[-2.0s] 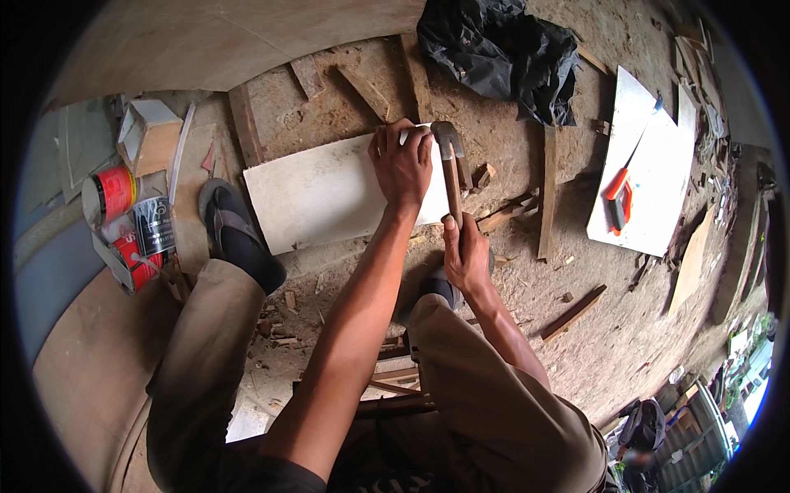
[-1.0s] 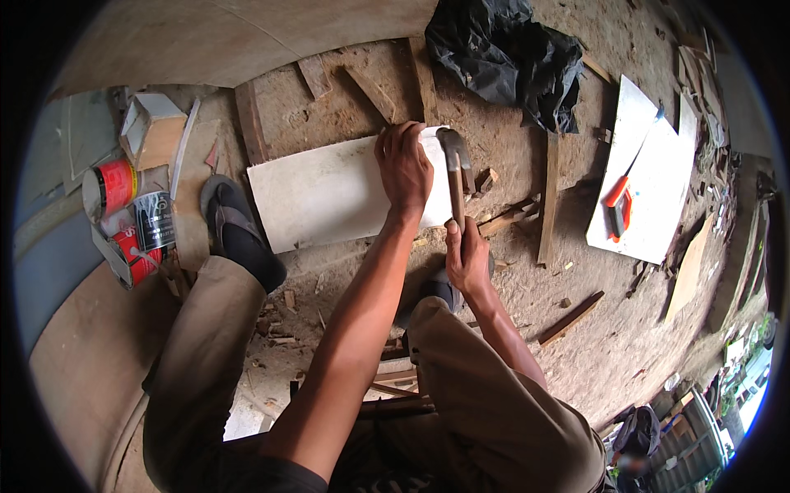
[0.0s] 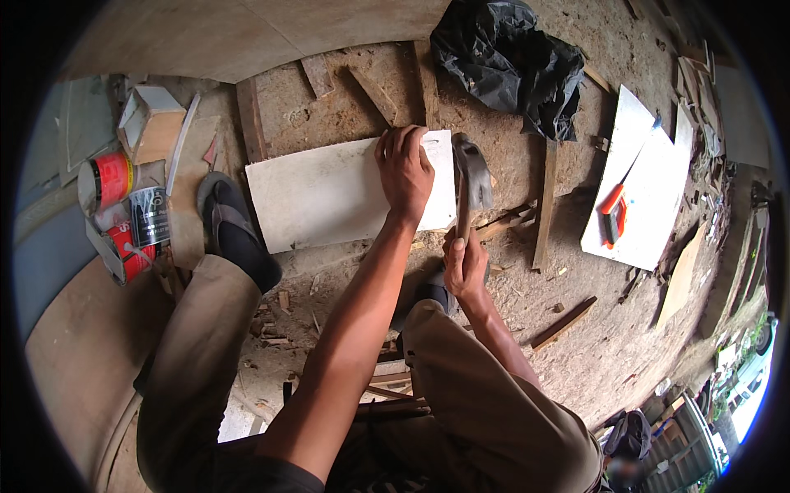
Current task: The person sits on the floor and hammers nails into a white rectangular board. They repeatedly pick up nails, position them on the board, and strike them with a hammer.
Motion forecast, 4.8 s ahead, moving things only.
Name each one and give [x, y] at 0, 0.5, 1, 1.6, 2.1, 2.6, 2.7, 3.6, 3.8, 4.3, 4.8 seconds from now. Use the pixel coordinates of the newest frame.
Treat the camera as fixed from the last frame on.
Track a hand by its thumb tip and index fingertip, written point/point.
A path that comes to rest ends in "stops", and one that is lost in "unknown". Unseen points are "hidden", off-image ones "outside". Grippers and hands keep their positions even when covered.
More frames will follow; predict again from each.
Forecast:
claw hammer with wooden handle: [465, 191] [462, 206] [459, 182] [488, 211] [465, 186] [456, 179] [469, 188] [504, 184] [506, 181] [508, 196] [508, 196]
left hand: [420, 144]/[422, 127] [419, 146]/[423, 128] [416, 148]/[417, 122] [412, 150]/[415, 122] [409, 150]/[415, 122] [410, 146]/[418, 123] [410, 147]/[416, 123] [428, 148]/[422, 126] [412, 169]/[410, 137] [431, 201]/[423, 157] [440, 231]/[452, 202]
right hand: [454, 235]/[451, 236] [458, 236]/[458, 239] [464, 221]/[464, 231] [477, 239]/[466, 235] [472, 223]/[465, 233] [461, 222]/[459, 234] [464, 228]/[459, 239] [503, 219]/[513, 225] [505, 205]/[519, 199] [496, 63]/[488, 51] [495, 66]/[485, 54]

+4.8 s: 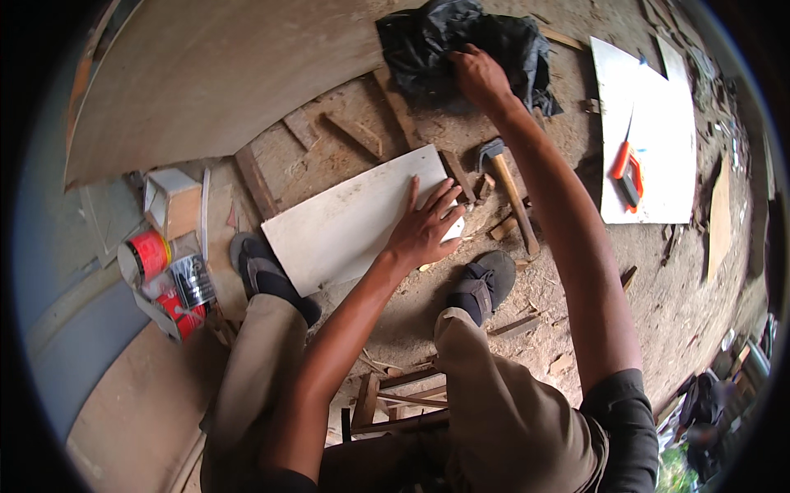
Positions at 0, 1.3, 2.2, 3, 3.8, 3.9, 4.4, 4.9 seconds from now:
black plastic bag: [462, 58] [467, 59] [464, 59] [452, 56] [485, 60] stops
left hand: [455, 241]/[459, 211] [455, 218]/[453, 196] [441, 207]/[444, 192] [442, 240]/[456, 207] [446, 240]/[458, 199] stops
right hand: [461, 66]/[448, 58] [538, 75]/[529, 60] [509, 66]/[507, 57] [509, 71]/[505, 57] [583, 61]/[600, 71] [607, 78]/[622, 86] [523, 82]/[518, 78] [535, 88]/[531, 81]

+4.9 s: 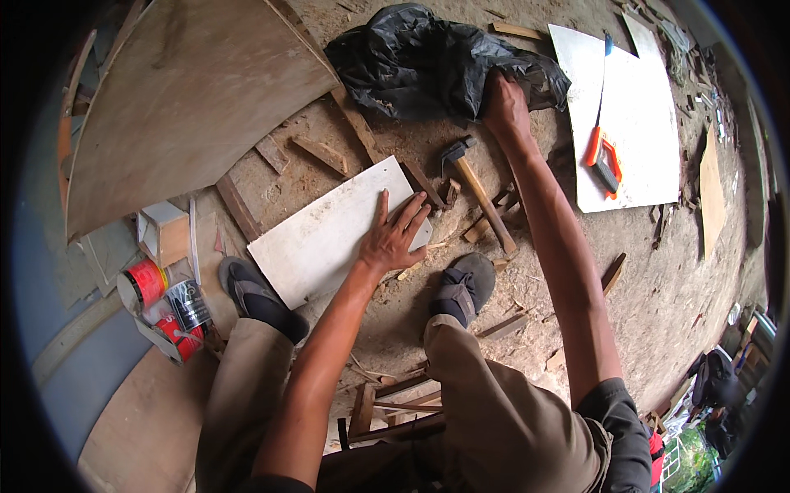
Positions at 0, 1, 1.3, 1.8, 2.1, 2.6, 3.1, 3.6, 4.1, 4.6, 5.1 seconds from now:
claw hammer with wooden handle: [479, 192] [479, 192] [479, 192] [479, 192] [475, 185] [467, 254] [463, 265] [459, 262] [459, 271] [461, 276] [457, 261]
left hand: [424, 248]/[426, 206] [407, 230]/[409, 218] [412, 241]/[416, 229] [414, 235]/[414, 229] [416, 234]/[414, 232] [417, 233]/[415, 232] [412, 233]/[413, 231] [408, 235]/[415, 231] [398, 227]/[414, 217] [401, 209]/[404, 197] [394, 203]/[401, 185]
right hand: [491, 84]/[488, 79] [428, 245]/[425, 237] [427, 246]/[424, 237] [429, 240]/[430, 223] [483, 217]/[497, 197] [489, 271]/[497, 272] [482, 282]/[491, 281] [479, 282]/[489, 279] [480, 289]/[490, 284] [475, 290]/[484, 287] [471, 280]/[479, 281]

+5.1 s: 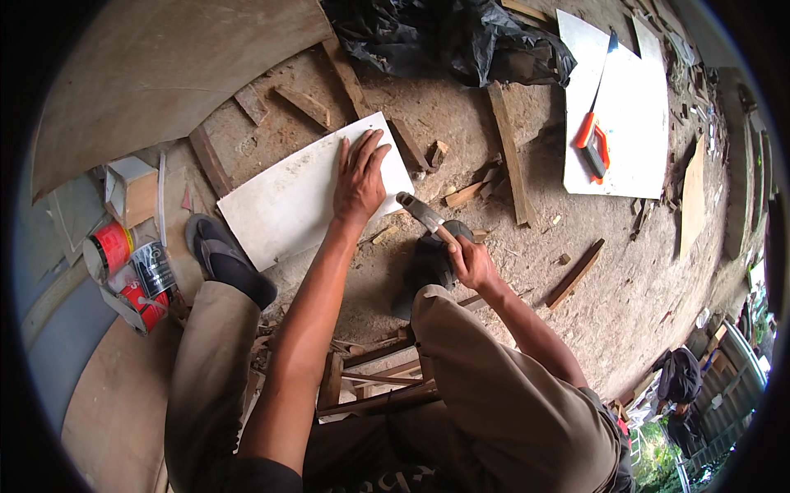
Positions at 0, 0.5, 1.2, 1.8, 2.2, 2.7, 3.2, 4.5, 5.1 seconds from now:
claw hammer with wooden handle: [438, 228] [453, 246] [436, 252] [443, 245] [435, 229] [439, 254] [427, 239] [434, 244] [432, 232]

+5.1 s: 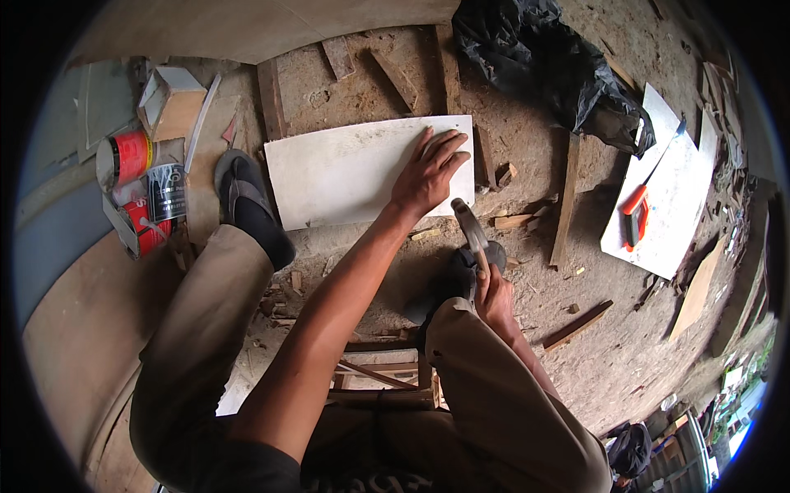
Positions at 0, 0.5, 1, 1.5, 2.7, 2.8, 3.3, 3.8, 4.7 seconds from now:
claw hammer with wooden handle: [476, 246] [520, 202] [555, 183] [555, 183] [555, 183] [555, 183] [539, 182] [324, 154] [335, 147]
black plastic bag: [548, 71] [548, 71] [548, 71] [541, 57] [553, 68] stops
small metal nail: hidden hidden hidden hidden [539, 181] [514, 160] [279, 124] [269, 143] [266, 139]
left hand: [449, 164]/[466, 154] [450, 165]/[463, 153] [449, 159]/[461, 148] [451, 159]/[462, 145] [539, 173]/[538, 168] [513, 161]/[511, 161] [280, 130]/[287, 112] [270, 144]/[272, 140] [265, 140]/[264, 137]
right hand: [481, 271]/[485, 275] [517, 235]/[521, 237] [579, 143]/[587, 132] [565, 96]/[566, 88] [553, 183]/[545, 174] [538, 185]/[549, 171] [533, 202]/[542, 192] [349, 157]/[356, 161] [352, 152]/[357, 158]

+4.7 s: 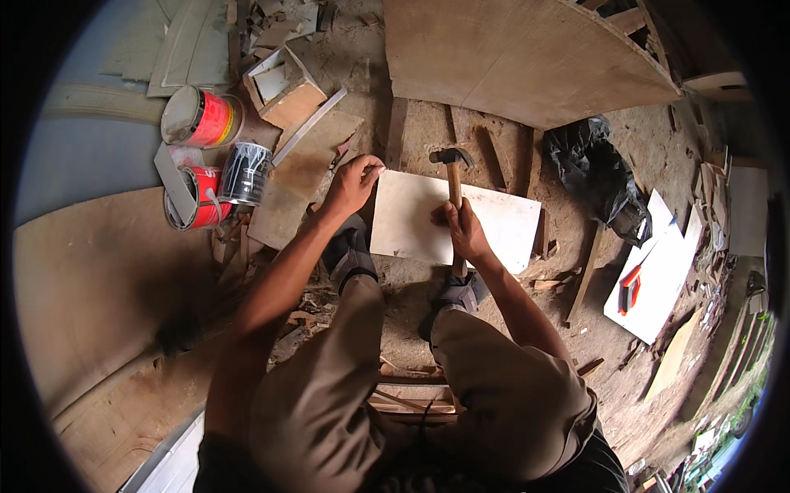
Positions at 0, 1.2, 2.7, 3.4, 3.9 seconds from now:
claw hammer with wooden handle: [456, 200] [421, 201] [415, 211] [430, 208] [411, 212]
left hand: [381, 170]/[378, 167] [391, 182]/[388, 175] [392, 183]/[389, 178] [391, 186]/[387, 171] [388, 192]/[380, 181]
right hand: [449, 206]/[444, 212] [425, 226]/[438, 224] [422, 234]/[432, 225] [433, 232]/[441, 223] [428, 233]/[429, 225]

